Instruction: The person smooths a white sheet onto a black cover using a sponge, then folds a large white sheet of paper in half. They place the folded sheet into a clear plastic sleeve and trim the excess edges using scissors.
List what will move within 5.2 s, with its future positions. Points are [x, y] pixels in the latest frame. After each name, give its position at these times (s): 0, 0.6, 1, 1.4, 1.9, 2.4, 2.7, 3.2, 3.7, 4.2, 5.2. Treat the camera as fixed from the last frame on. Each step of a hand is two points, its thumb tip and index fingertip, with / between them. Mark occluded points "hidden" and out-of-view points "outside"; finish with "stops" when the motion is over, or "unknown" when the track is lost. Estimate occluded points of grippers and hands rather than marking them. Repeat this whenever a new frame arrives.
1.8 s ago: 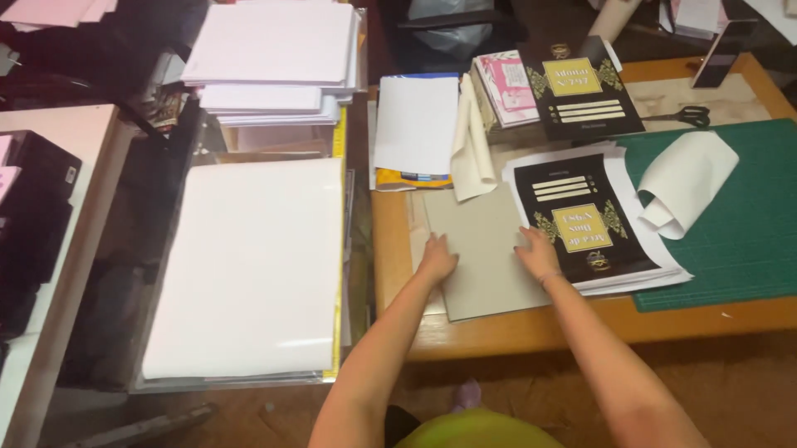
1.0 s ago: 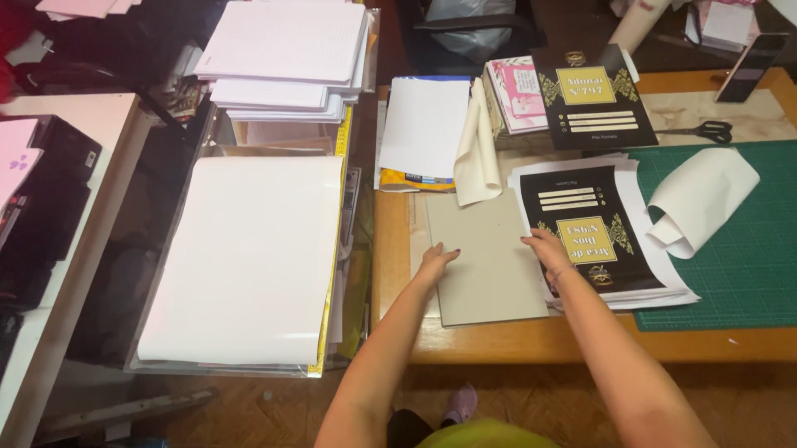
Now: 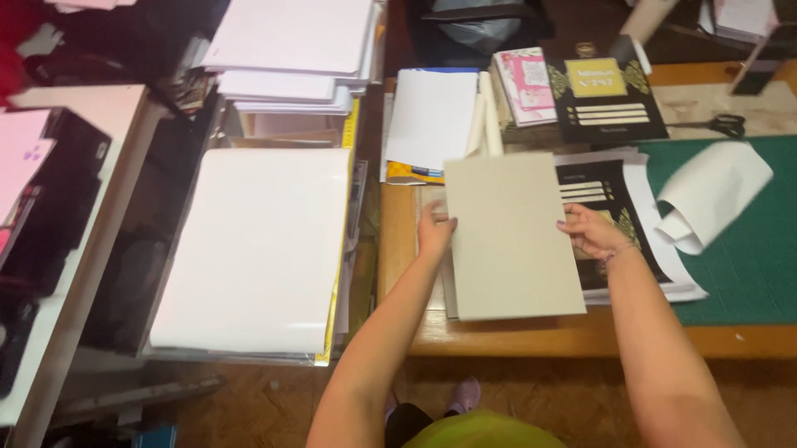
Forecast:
grey cardboard sheet: [512, 235] [395, 202] [282, 238] [276, 247] [284, 239] [286, 238] [290, 236] [323, 223] [291, 229] [294, 236] [297, 236]
left hand: [455, 220]/[439, 202] [316, 172]/[322, 164] [219, 182]/[224, 191] [201, 187]/[210, 196] [209, 177]/[218, 186] [214, 171]/[224, 184] [212, 168]/[222, 183] [183, 148]/[202, 183] [214, 160]/[228, 182] [222, 167]/[234, 180] [217, 170]/[226, 184]
right hand: [560, 226]/[558, 211] [445, 155]/[448, 159] [319, 190]/[325, 191] [325, 186]/[328, 199] [322, 176]/[333, 190] [324, 176]/[330, 191] [334, 177]/[333, 186] [349, 154]/[349, 159] [333, 167]/[332, 175] [341, 173]/[339, 180] [344, 176]/[346, 182]

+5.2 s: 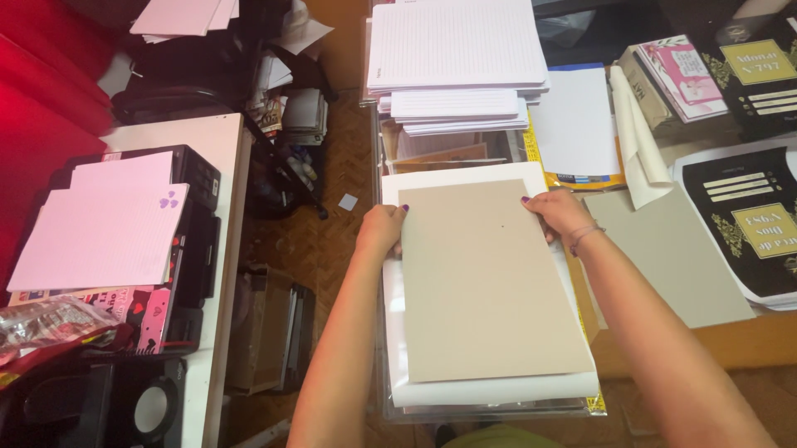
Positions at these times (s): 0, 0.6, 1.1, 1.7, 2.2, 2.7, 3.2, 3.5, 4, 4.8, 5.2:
left hand: [403, 212]/[406, 225] [403, 213]/[405, 228] [406, 218]/[402, 229] [402, 214]/[398, 230] [406, 216]/[400, 242] [406, 216]/[401, 242] [423, 229]/[400, 242] [423, 220]/[401, 237] [422, 220]/[401, 233] [420, 222]/[401, 220] [467, 251]/[458, 218]
right hand: [529, 205]/[526, 210] [527, 207]/[531, 222] [529, 207]/[529, 221] [524, 208]/[527, 224] [522, 207]/[536, 225] [523, 206]/[538, 222] [523, 205]/[537, 224] [523, 204]/[537, 223] [522, 205]/[541, 226] [520, 207]/[548, 220] [477, 271]/[473, 222]

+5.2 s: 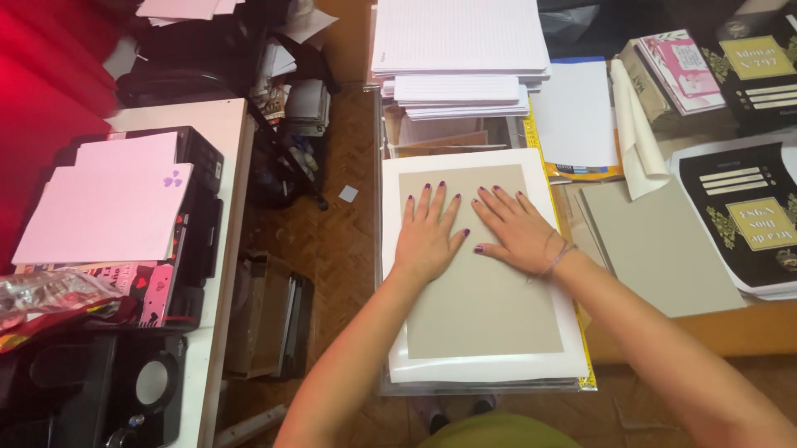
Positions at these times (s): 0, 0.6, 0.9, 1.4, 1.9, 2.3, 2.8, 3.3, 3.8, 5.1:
grey cardboard sheet: [473, 258] [473, 258] [473, 258] [484, 249] [556, 242] [729, 247] outside outside outside outside
black cover sheet with white back: [474, 259] [474, 259] [474, 259] [484, 250] [558, 245] [735, 250] outside outside outside outside
curled white backing paper: hidden hidden hidden hidden outside outside outside outside outside [704, 193]
left hand: [467, 228]/[459, 198] [448, 217]/[425, 179] [402, 189]/[378, 165] [437, 205]/[416, 172] [493, 190]/[452, 139] [633, 194]/[621, 147] [768, 177]/[755, 141] outside outside outside/[791, 197]
right hand: [475, 249]/[473, 202] [491, 217]/[502, 178] [530, 190]/[541, 185] [571, 162]/[560, 162] [611, 202]/[626, 159] [787, 208]/outside outside outside outside outside

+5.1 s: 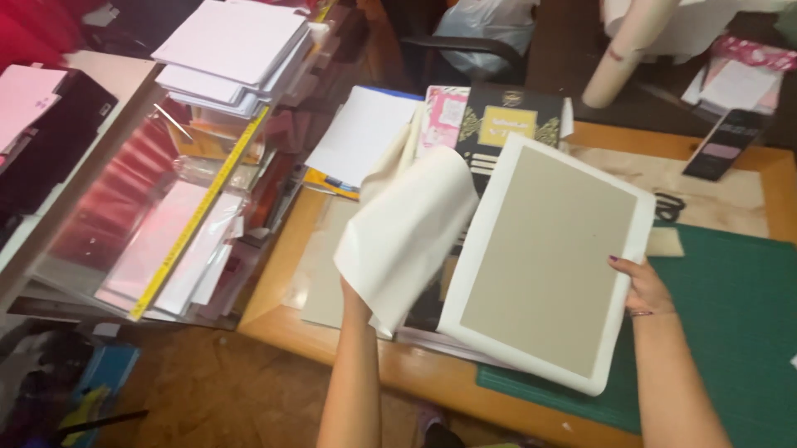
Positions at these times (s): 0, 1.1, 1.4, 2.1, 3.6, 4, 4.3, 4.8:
grey cardboard sheet: [550, 259] [686, 259] hidden hidden hidden hidden hidden hidden
black cover sheet with white back: [550, 259] [687, 259] [742, 269] [690, 327] [671, 330] stops
curled white backing paper: [405, 236] [379, 245] stops
left hand: [397, 262]/[399, 250] [570, 292]/[587, 278] [577, 250]/[610, 255] [594, 347]/[584, 339] [578, 350]/[570, 346] stops
right hand: [609, 261]/[607, 239] [717, 293]/[744, 281] [747, 314]/[725, 296] [651, 408]/[658, 356] [642, 306]/[661, 274] [670, 304]/[678, 281] [604, 328]/[607, 297] [648, 340]/[661, 310]

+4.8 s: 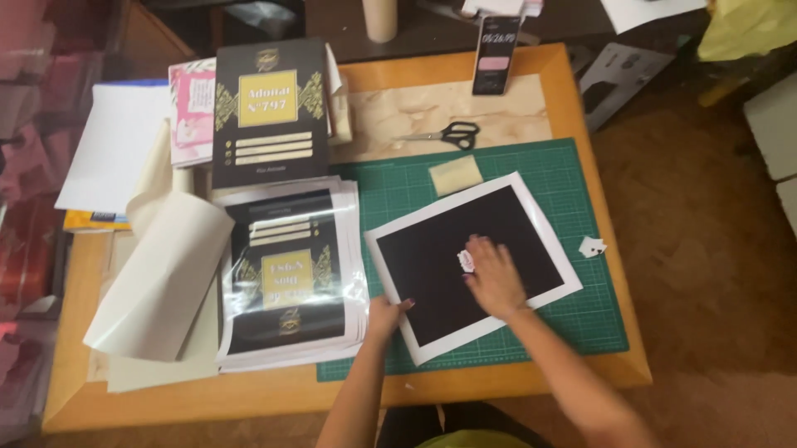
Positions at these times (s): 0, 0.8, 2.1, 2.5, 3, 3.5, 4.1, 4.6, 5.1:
black cover sheet with white back: [471, 264] [458, 255] [490, 230] [483, 260] stops
left hand: [412, 302]/[406, 302] [403, 297]/[397, 294] [434, 263]/[425, 262] [425, 282]/[415, 285] stops
right hand: [463, 276]/[467, 243] [408, 237]/[406, 189] [525, 266]/[541, 263] [441, 285]/[435, 258] [437, 259]/[434, 228] [449, 245]/[454, 212] [498, 251]/[511, 217] [421, 311]/[424, 271] [494, 272]/[495, 234]

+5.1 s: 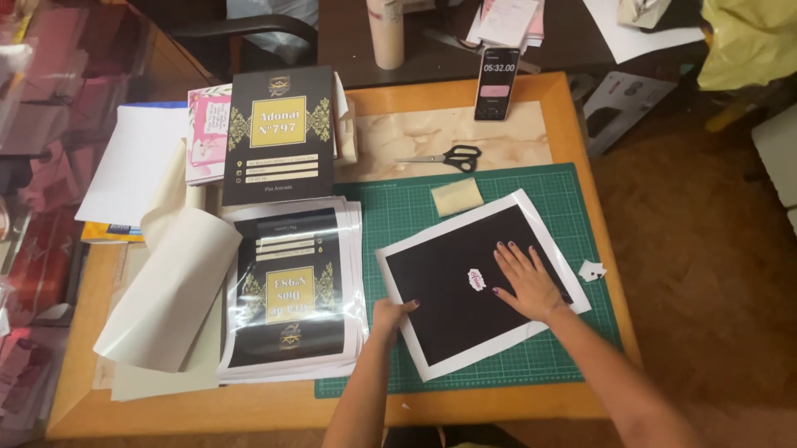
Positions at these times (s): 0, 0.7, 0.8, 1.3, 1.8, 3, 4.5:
grey cardboard sheet: hidden hidden hidden hidden [496, 244] [403, 202] [312, 211]
black cover sheet with white back: [481, 280] [474, 276] [473, 272] [466, 210] [501, 241] [404, 202] [313, 212]
left hand: [420, 302]/[410, 303] [416, 298]/[410, 295] [413, 296]/[405, 293] [391, 262]/[387, 263] [437, 346]/[465, 328] [392, 285]/[389, 283] [344, 287]/[346, 288]
right hand: [492, 290]/[493, 253] [480, 232]/[486, 200] [491, 218]/[497, 187] [526, 212]/[517, 201] [563, 237]/[576, 214] [474, 255]/[479, 247] [472, 158]/[461, 149]

